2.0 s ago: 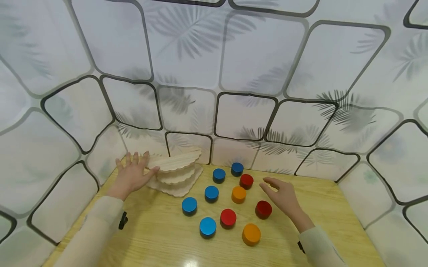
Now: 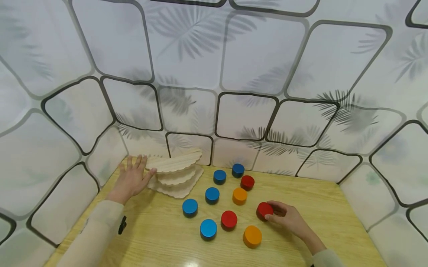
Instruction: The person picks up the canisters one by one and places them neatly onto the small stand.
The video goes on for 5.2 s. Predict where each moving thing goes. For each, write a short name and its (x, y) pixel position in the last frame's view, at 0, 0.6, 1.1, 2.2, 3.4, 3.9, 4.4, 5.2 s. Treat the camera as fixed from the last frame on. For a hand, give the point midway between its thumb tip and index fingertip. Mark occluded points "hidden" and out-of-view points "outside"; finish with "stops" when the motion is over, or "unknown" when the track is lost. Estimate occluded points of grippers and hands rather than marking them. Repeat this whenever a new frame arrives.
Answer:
red round canister: (265, 211) (264, 212) (265, 209) (238, 185) (207, 171) (198, 164) (188, 161) (178, 159)
right hand: (265, 208) (265, 209) (264, 207) (238, 184) (207, 169) (197, 163) (187, 162) (175, 160)

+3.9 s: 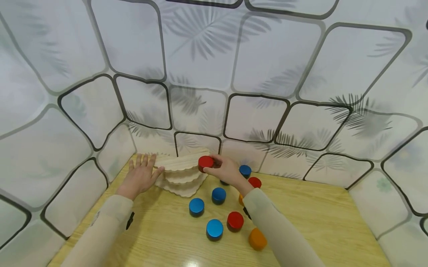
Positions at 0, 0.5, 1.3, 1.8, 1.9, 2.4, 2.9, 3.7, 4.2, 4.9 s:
red round canister: (206, 164) (197, 161) (186, 158) (179, 157) (177, 156) (170, 155) (166, 153) stops
right hand: (205, 163) (195, 161) (183, 159) (176, 157) (175, 156) (169, 153) (166, 152) (165, 151) (172, 152) (199, 161)

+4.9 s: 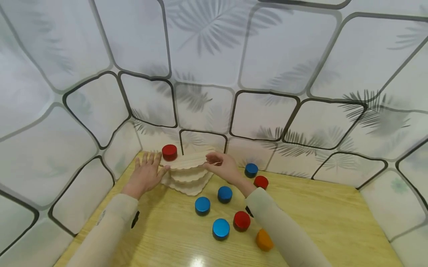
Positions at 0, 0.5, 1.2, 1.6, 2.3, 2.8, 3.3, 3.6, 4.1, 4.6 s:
right hand: (205, 161) (225, 176) (249, 202) (259, 209) (266, 222) (266, 228) (266, 231) stops

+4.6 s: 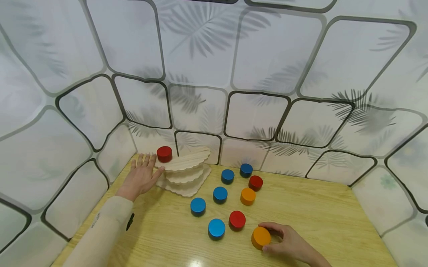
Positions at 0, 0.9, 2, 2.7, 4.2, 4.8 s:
orange round canister: (261, 238) (261, 233) (253, 212) (240, 195) (212, 167) (200, 160)
right hand: (260, 233) (260, 229) (250, 209) (238, 193) (209, 166) (197, 159)

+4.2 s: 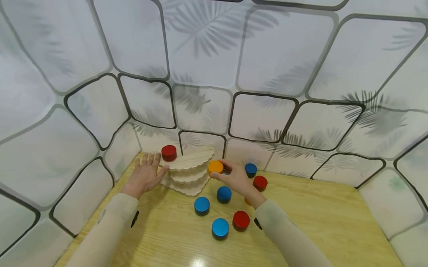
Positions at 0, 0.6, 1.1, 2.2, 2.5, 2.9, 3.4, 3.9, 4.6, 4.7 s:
orange round canister: (215, 168) (204, 162) (199, 159) (189, 158) (187, 156) (184, 156) stops
right hand: (213, 168) (201, 161) (195, 159) (186, 157) (183, 157) (180, 157) (179, 158) (184, 152) (200, 160) (205, 161)

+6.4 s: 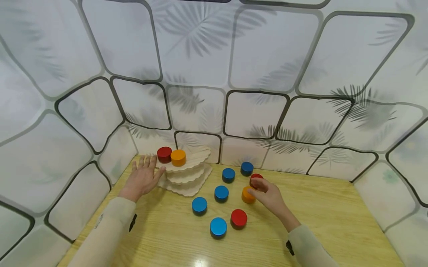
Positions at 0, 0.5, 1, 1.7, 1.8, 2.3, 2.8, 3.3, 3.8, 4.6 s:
orange round canister: (248, 195) (248, 195) (249, 194) (249, 195) (249, 195) (249, 194) (247, 190) (239, 184) (226, 177) (213, 167)
right hand: (249, 184) (250, 188) (249, 191) (248, 192) (248, 192) (248, 193) (246, 188) (238, 183) (226, 175) (212, 167)

